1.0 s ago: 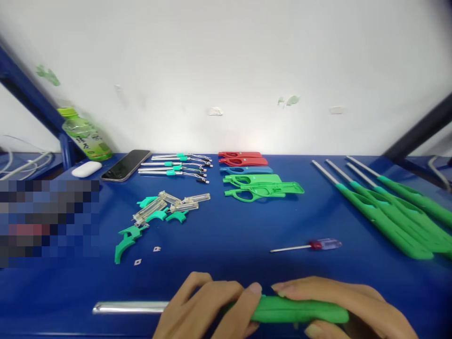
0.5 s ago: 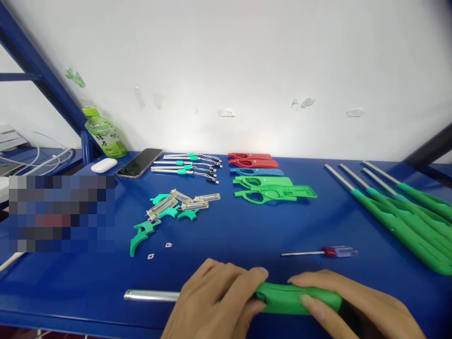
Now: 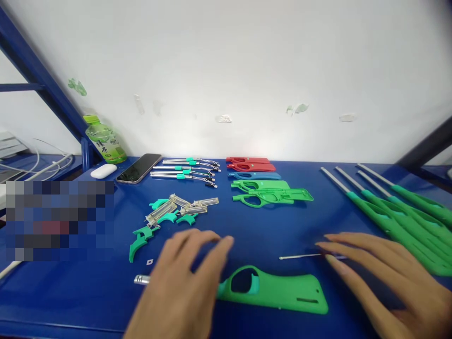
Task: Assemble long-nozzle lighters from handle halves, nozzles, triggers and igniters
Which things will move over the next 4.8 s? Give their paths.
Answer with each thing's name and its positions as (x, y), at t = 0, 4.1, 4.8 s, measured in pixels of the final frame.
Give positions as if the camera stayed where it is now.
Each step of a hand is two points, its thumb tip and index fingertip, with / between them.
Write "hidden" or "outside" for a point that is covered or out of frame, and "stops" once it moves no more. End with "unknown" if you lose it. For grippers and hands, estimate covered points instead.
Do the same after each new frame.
assembled green long-nozzle lighter: (244, 287) (239, 282) (236, 282)
left hand: (208, 258)/(229, 237) (319, 287)/(344, 287) (314, 280)/(334, 275)

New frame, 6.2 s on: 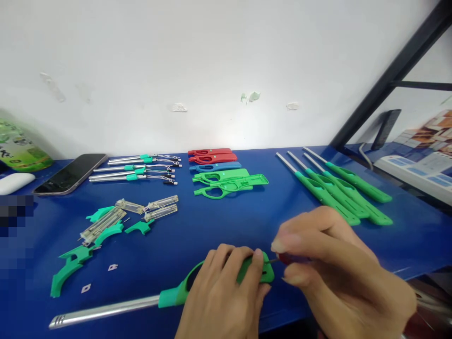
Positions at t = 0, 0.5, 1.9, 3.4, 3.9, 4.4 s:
screwdriver with red and purple handle: (285, 257) (294, 257) (296, 259) (291, 255) (283, 255) (287, 255)
right hand: (285, 258)/(280, 246) (303, 260)/(291, 259) (304, 259)/(291, 250) (289, 259)/(293, 249) (282, 259)/(281, 248) (294, 259)/(300, 257)

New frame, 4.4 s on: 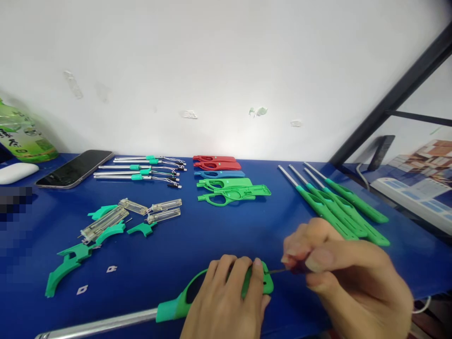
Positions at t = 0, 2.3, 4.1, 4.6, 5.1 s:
assembled green long-nozzle lighter: (182, 301) (318, 216) (316, 221) stops
screwdriver with red and purple handle: (295, 266) (270, 250) stops
green handle half: (238, 193) (238, 193) hidden (235, 298) (234, 301)
metal nozzle with teal collar and wires: (136, 177) (136, 177) (100, 219) (129, 271) (154, 315)
left hand: (254, 287)/(261, 265) (191, 256)/(215, 239) (114, 225)/(132, 207) unknown
right hand: (304, 270)/(312, 268) (317, 223)/(319, 212) unknown

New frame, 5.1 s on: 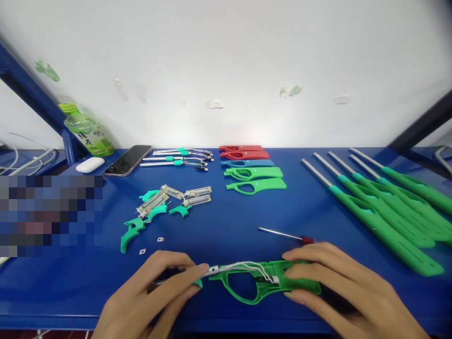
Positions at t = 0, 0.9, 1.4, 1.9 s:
left hand: (189, 284)/(208, 271) (185, 303)/(211, 275) unknown
right hand: (290, 292)/(287, 278) (291, 290)/(283, 269) (287, 285)/(276, 286) (287, 294)/(277, 285)

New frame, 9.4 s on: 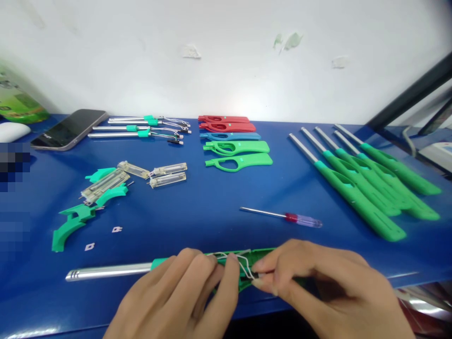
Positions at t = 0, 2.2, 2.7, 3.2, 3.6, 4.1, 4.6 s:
green handle half: (256, 264) (248, 270) (251, 271) (250, 273) (250, 274) (250, 274) (256, 275)
metal nozzle with teal collar and wires: hidden hidden (172, 266) (175, 267) (177, 268) (178, 265) (187, 265)
right hand: (259, 271)/(268, 291) (243, 309)/(228, 272) (261, 270)/(245, 249) (249, 266)/(228, 259) (249, 270)/(229, 265) (250, 270)/(231, 265) (261, 251)/(247, 261)

